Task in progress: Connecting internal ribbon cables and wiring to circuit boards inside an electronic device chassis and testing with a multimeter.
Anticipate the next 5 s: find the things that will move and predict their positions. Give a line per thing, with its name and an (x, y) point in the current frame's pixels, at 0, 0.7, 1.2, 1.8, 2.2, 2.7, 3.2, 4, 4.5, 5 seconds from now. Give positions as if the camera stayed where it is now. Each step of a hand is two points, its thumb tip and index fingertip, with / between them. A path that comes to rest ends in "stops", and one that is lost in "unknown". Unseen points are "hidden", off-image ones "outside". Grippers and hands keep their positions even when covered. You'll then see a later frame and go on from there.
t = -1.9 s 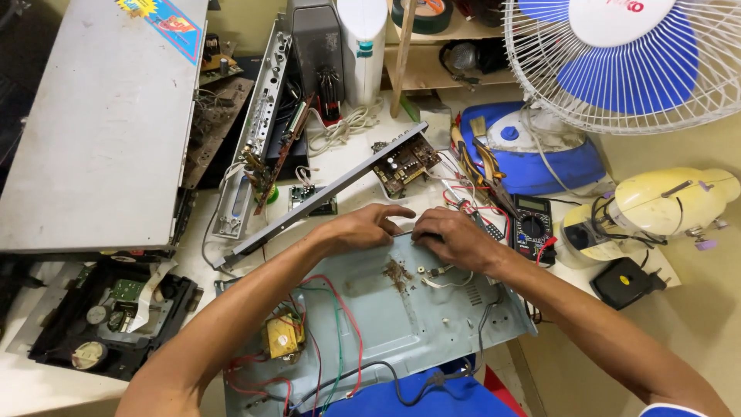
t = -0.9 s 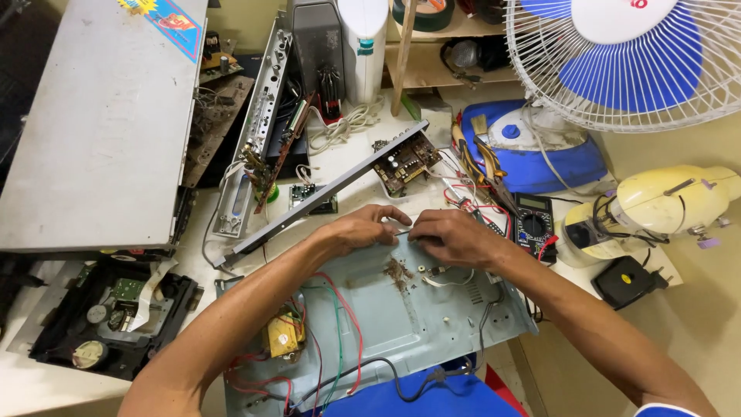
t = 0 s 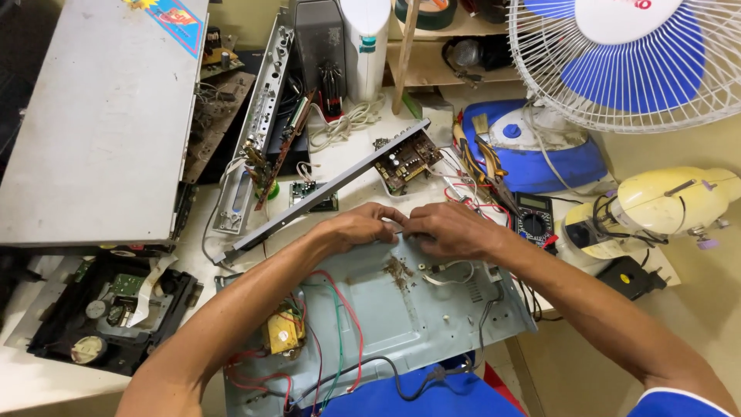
left hand: (396, 242)/(409, 229) (395, 242)/(408, 227) (395, 241)/(404, 224) (395, 242)/(404, 223) (396, 242)/(405, 224) (395, 242)/(407, 221) (394, 240)/(411, 218) (396, 242)/(417, 218) (404, 234)/(417, 216) (416, 238)/(425, 226)
right hand: (423, 245)/(417, 242) (421, 243)/(426, 245) (418, 243)/(422, 238) (419, 243)/(424, 238) (418, 246)/(424, 241) (419, 249)/(428, 246) (419, 245)/(417, 242) (418, 243)/(413, 237) (475, 212)/(469, 204) (494, 252)/(490, 247)

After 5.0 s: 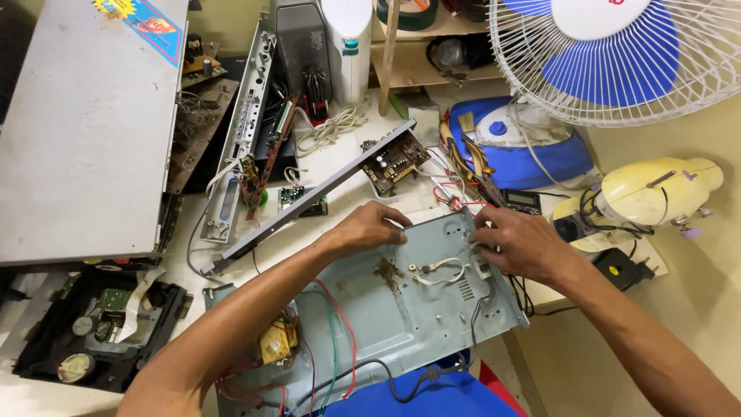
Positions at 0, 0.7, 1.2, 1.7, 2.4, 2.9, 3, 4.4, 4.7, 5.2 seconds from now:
left hand: (405, 239)/(414, 227) (409, 240)/(416, 227) (408, 239)/(415, 226) (408, 240)/(415, 226) (408, 239)/(414, 224) (409, 240)/(416, 226) (409, 240)/(416, 226) (399, 236)/(407, 221) (394, 233)/(408, 215) (386, 216)/(396, 204)
right hand: (483, 249)/(479, 245) (479, 248)/(472, 246) (483, 251)/(478, 250) (488, 247)/(485, 253) (484, 249)/(475, 248) (482, 250)/(473, 247) (483, 250)/(475, 248) (477, 243)/(469, 235) (489, 213)/(485, 206) (482, 190)/(486, 172)

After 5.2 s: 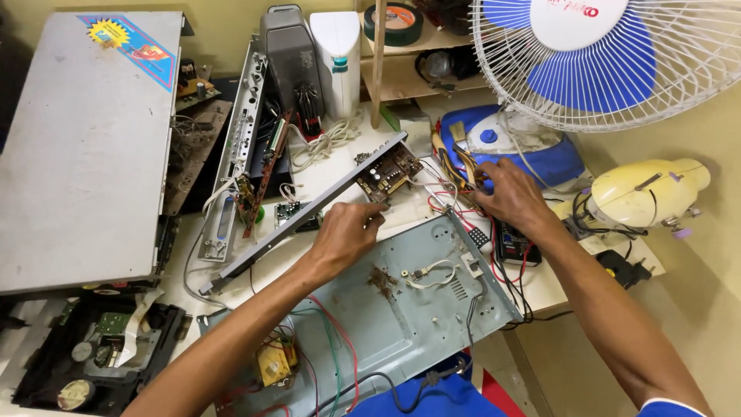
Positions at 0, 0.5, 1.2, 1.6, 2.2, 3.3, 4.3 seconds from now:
yellow-and-black handled pliers: (468, 169) (482, 162) (425, 231) (420, 242) (413, 241) (419, 241) (424, 251)
left hand: (382, 226)/(391, 214) (421, 207)/(426, 191) (417, 249)/(407, 237) (396, 252)/(392, 251) (395, 260)/(398, 253) (407, 253)/(409, 245) (404, 260)/(413, 237)
right hand: (476, 196)/(479, 178) (485, 187)/(489, 166) (448, 240)/(445, 213) (492, 222)/(494, 206) (493, 227)/(494, 215) (489, 234)/(486, 226) (473, 251)/(470, 249)

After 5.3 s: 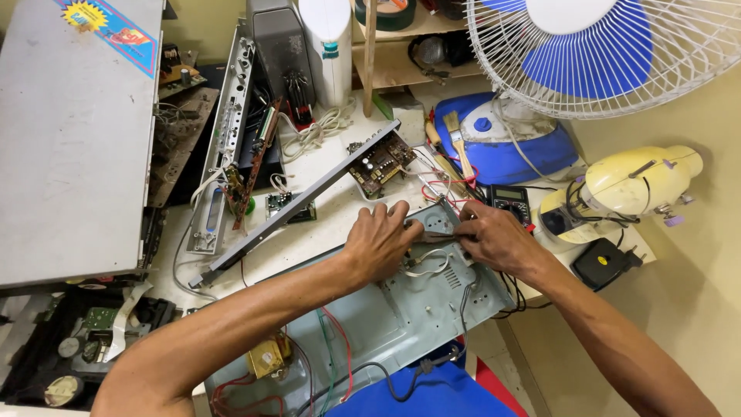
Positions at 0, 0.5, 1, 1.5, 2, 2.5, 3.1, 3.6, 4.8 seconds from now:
yellow-and-black handled pliers: (415, 236) (421, 236) (424, 233) (424, 238) (422, 241) (424, 237) (425, 238) (425, 238) (402, 214)
left hand: (399, 241)/(408, 226) (401, 237)/(408, 228) (409, 233)/(415, 226) (404, 242)/(409, 232) (401, 251)/(408, 235) (402, 244)/(407, 234) (405, 243)/(407, 233) (406, 240)/(409, 232) (386, 245)/(393, 222)

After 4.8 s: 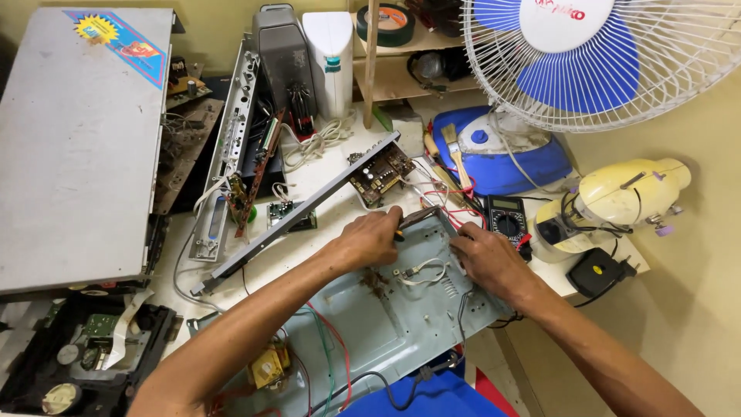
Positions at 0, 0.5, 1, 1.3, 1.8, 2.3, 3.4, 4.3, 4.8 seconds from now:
yellow-and-black handled pliers: (403, 222) (402, 222) (402, 220) (401, 218) (401, 221) (402, 221) (406, 223) (404, 223) (392, 207)
left hand: (387, 253)/(393, 230) (393, 248)/(398, 226) (396, 250)/(402, 227) (400, 251)/(400, 228) (401, 251)/(400, 227) (402, 251)/(400, 228) (401, 253)/(406, 229) (402, 254)/(405, 229) (401, 229)/(397, 212)
right hand: (456, 251)/(452, 247) (453, 248)/(452, 245) (455, 250)/(451, 247) (458, 252)/(452, 244) (453, 251)/(454, 246) (460, 254)/(455, 247) (461, 257)/(463, 254) (465, 258)/(460, 251) (441, 234)/(438, 224)

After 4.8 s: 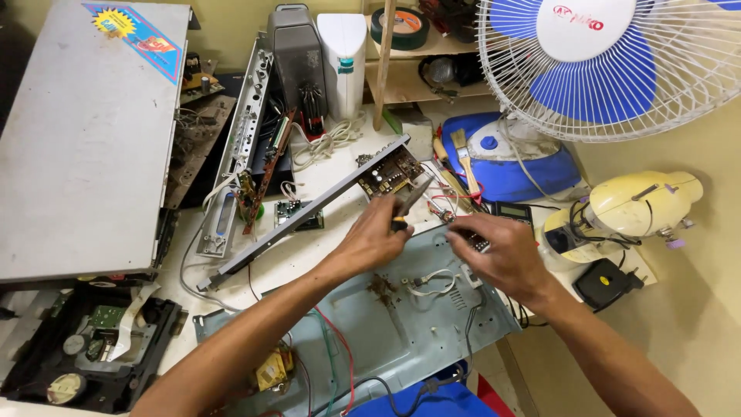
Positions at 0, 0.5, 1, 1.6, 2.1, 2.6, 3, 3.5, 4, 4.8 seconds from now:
yellow-and-black handled pliers: (403, 210) (436, 178) (483, 171) (482, 178) stops
long gray metal panel with wired brown circuit board: (316, 205) (316, 205) (317, 202) (321, 196) (324, 198) (327, 236) (329, 245) stops
left hand: (411, 232)/(406, 215) (442, 191)/(416, 171) (337, 214)/(336, 183) (325, 195)/(333, 182) (331, 200)/(340, 189) (337, 236)/(350, 231) (341, 244)/(351, 240) (347, 247)/(360, 241) (350, 251)/(363, 241) (353, 255)/(370, 238)
right hand: (450, 239)/(448, 228) (436, 205)/(432, 196) (473, 184)/(490, 175) (466, 197)/(469, 184) (469, 213)/(466, 205) (494, 225)/(515, 236) (492, 237)/(509, 231) (489, 251)/(491, 248) (484, 261)/(491, 255) (481, 249)/(475, 235)

